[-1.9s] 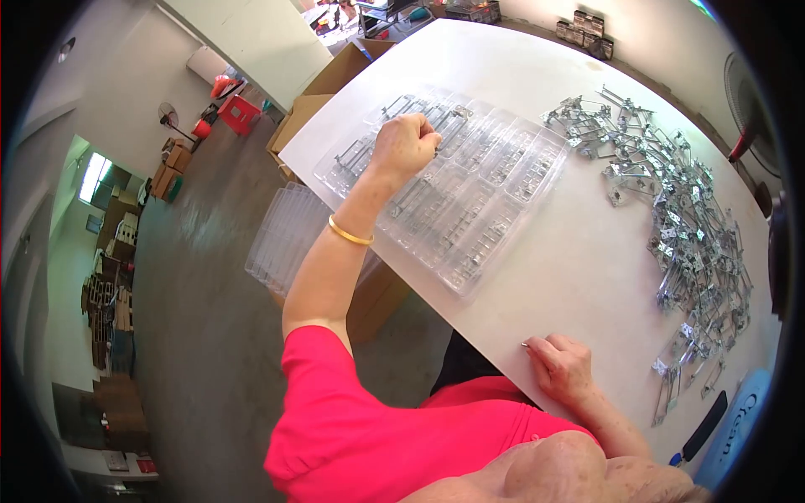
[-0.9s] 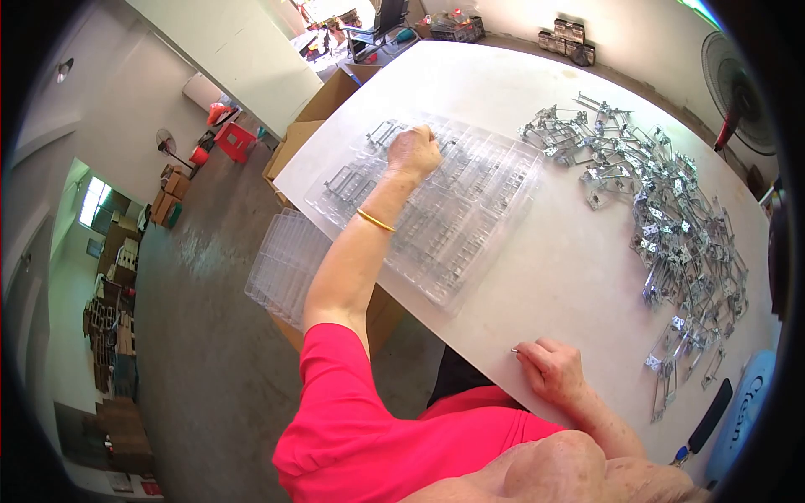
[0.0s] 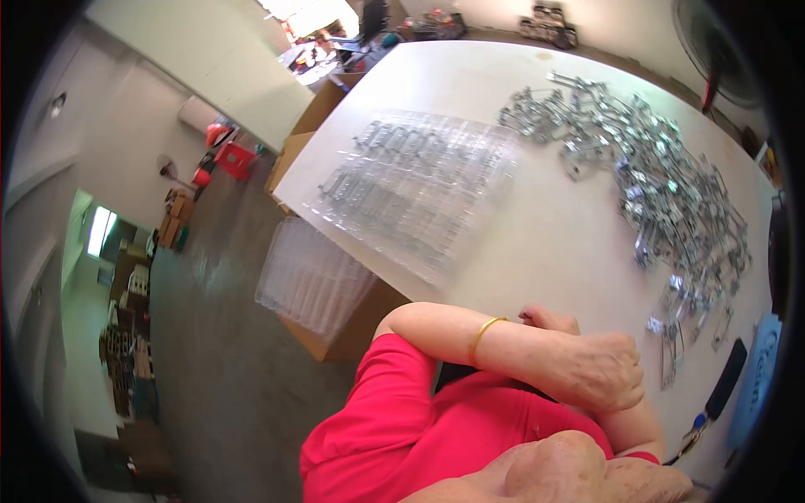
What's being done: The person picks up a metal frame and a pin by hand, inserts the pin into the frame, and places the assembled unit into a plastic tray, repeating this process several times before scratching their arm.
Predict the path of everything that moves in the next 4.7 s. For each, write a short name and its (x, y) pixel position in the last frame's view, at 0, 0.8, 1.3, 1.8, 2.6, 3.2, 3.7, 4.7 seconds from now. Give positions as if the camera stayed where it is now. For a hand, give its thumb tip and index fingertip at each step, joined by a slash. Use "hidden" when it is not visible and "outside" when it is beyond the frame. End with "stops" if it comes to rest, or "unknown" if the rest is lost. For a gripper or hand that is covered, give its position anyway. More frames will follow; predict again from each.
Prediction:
rectangular metal frame: (667, 353) (667, 353) (667, 353) (667, 304) (668, 290) (672, 268) (592, 271) (601, 256)
left hand: (610, 382)/(608, 381) (647, 312)/(645, 305) (639, 273)/(634, 266) (647, 334)/(659, 316) (651, 295)/(655, 289) (642, 264)/(653, 261) (559, 266)/(572, 259) (576, 261)/(589, 249)
right hand: (528, 327)/(527, 315) (528, 337)/(518, 329) (528, 341)/(517, 333) (531, 341)/(514, 330) (531, 343)/(517, 331) (525, 343)/(515, 334) (522, 348)/(520, 343) (524, 351)/(526, 348)

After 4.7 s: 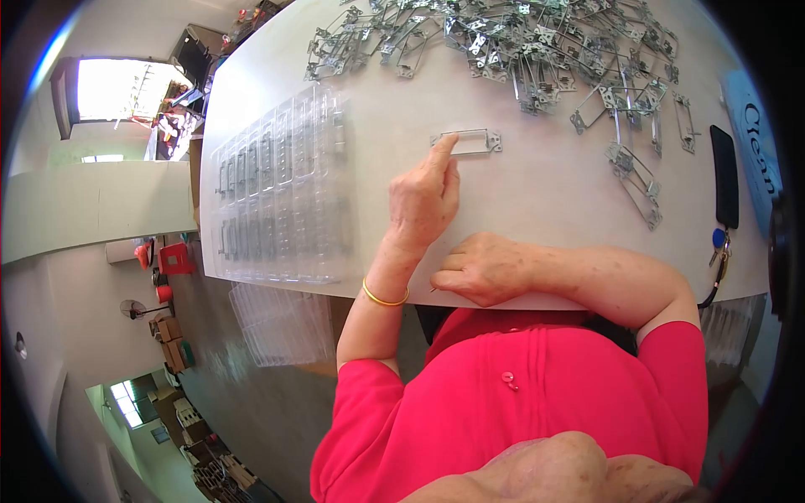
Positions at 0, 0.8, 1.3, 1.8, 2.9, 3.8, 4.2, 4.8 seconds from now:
rectangular metal frame: (468, 142) (486, 136) (460, 151) (461, 150) (470, 159) (462, 146) (451, 151) (450, 151)
small metal pin: (434, 289) (432, 283) (431, 280) (430, 269) (474, 129) (486, 94) (476, 95) (469, 117)
left hand: (449, 164)/(454, 142) (486, 143)/(480, 142) (445, 135)/(453, 137) (443, 135)/(450, 136) (453, 139)/(459, 143) (460, 143)/(482, 148) (446, 138)/(467, 154) (437, 141)/(459, 121)
right hand: (456, 289)/(456, 284) (458, 289)/(447, 289) (444, 277)/(432, 278) (444, 265)/(429, 265) (483, 128)/(476, 124) (487, 105)/(478, 99) (481, 111)/(471, 96) (485, 123)/(483, 123)

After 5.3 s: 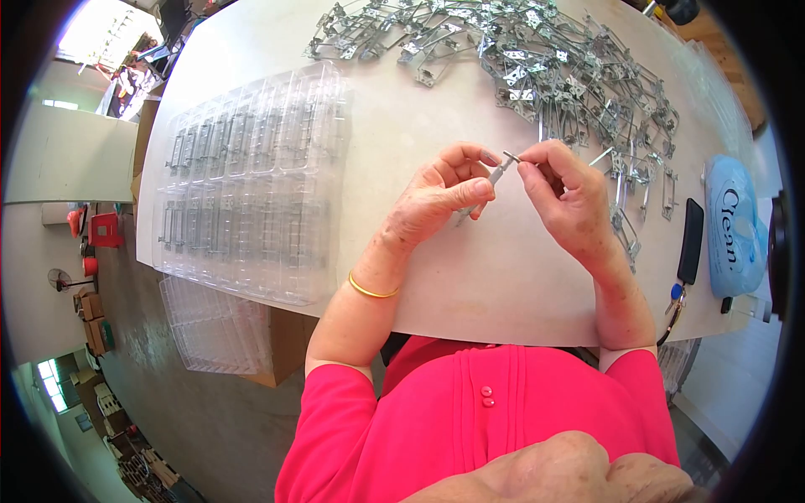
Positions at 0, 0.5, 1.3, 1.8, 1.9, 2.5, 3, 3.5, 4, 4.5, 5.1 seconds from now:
rectangular metal frame: (485, 187) (496, 198) (471, 180) (476, 184) (476, 185) (491, 195) (497, 220) (477, 191) (488, 191) (489, 210) (485, 193)
small metal pin: (511, 156) (510, 159) (516, 152) (508, 156) (509, 157) (510, 171) (511, 184) (527, 148) (503, 171) (496, 193) (510, 186)
left hand: (486, 181)/(497, 156) (508, 209)/(509, 177) (460, 170)/(486, 152) (469, 181)/(487, 154) (472, 184)/(489, 156) (491, 212)/(503, 180) (499, 237)/(501, 199) (479, 189)/(485, 173) (488, 202)/(492, 170) (493, 229)/(505, 187) (487, 206)/(494, 166)
right hand: (528, 170)/(530, 165) (516, 172)/(519, 180) (530, 160)/(525, 166) (524, 170)/(524, 172) (524, 171)/(525, 170) (523, 167)/(513, 178) (516, 187)/(519, 202) (531, 158)/(529, 171) (513, 181)/(517, 183) (511, 207)/(496, 175) (518, 208)/(511, 175)

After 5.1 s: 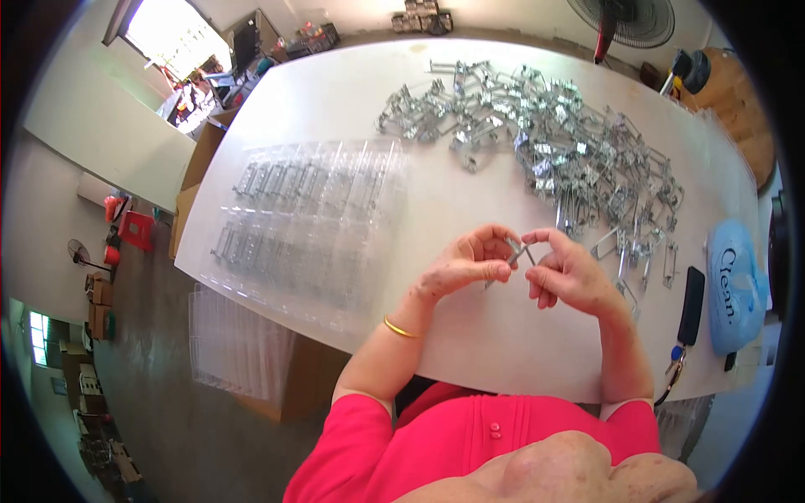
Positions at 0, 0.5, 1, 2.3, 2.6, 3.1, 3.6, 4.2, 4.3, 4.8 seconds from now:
rectangular metal frame: (509, 260) (499, 240) (512, 249) (516, 242) (519, 248) (525, 275) (506, 246) (513, 249) (516, 253) (521, 274)
small metal pin: (530, 255) (525, 245) (538, 248) (534, 234) (533, 236) (546, 266) (539, 231) (536, 236) (535, 238) (546, 271)
left hand: (510, 269)/(519, 240) (491, 248)/(504, 210) (494, 243)/(508, 214) (509, 248)/(513, 250) (512, 258)/(514, 257) (521, 285)/(517, 283) (496, 243)/(501, 250) (505, 256)/(504, 261) (508, 262)/(506, 266) (515, 280)/(511, 281)
right hand: (534, 273)/(531, 247) (519, 254)/(523, 255) (544, 246)/(551, 242) (544, 244)/(546, 245) (542, 245)/(545, 238) (541, 247)/(544, 257) (547, 236)/(541, 239) (544, 243)/(540, 236) (543, 244)/(538, 239) (545, 245)/(546, 258)

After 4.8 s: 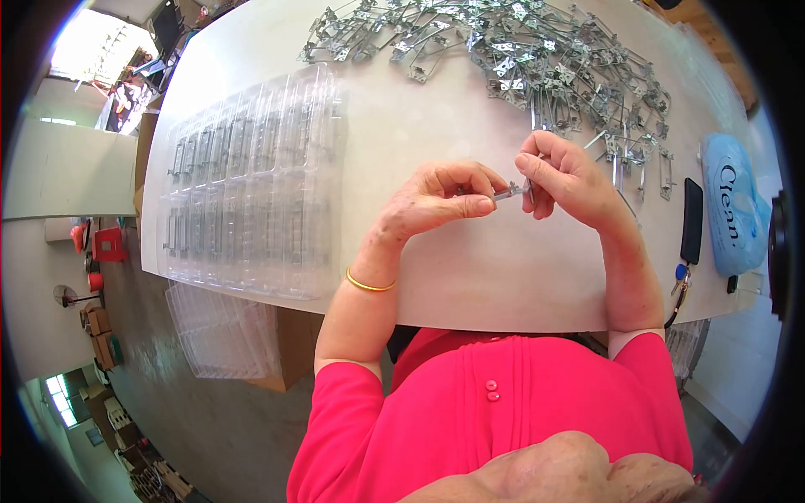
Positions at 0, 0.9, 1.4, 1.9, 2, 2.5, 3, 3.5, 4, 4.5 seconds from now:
rectangular metal frame: (498, 195) (471, 168) (483, 170) (476, 170) (482, 176) (469, 155) (457, 166) stops
small metal pin: (528, 187) (507, 143) (498, 144) (502, 156) (502, 147) (564, 191) (670, 390) (660, 379) (646, 382) (432, 333)
left hand: (491, 203)/(487, 204) (462, 161)/(465, 169) (482, 178)/(485, 178) (476, 174)/(477, 177) (482, 179)/(482, 182) (477, 170)/(466, 163) (443, 143)/(444, 138) (411, 140)/(426, 134) stops
right hand: (523, 155)/(527, 172) (530, 145)/(531, 144) (512, 163)/(503, 171) (512, 172)/(511, 182) (513, 169)/(512, 178) (574, 223)/(568, 240) (679, 379)/(665, 396) (669, 365)/(655, 387) (657, 376)/(647, 393) (451, 339)/(455, 334)

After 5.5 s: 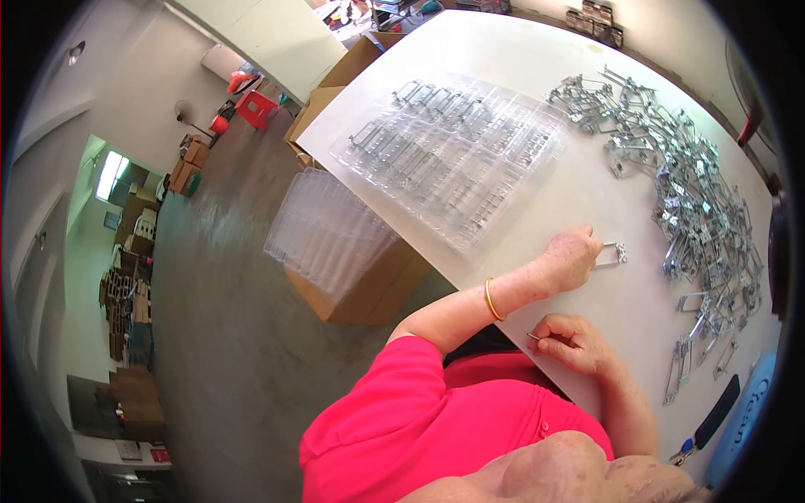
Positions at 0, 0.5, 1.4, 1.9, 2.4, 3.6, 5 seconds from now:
rectangular metal frame: (604, 255) (565, 250) (419, 198) (434, 173) (438, 178) stops
small metal pin: (533, 337) (529, 338) (523, 334) (524, 332) (524, 333) hidden (551, 304)
left hand: (591, 262)/(588, 257) (542, 268)/(538, 263) (417, 188)/(414, 187) (429, 183)/(424, 184) (430, 185)/(428, 184) (422, 186)/(430, 182) (600, 401)/(605, 390)

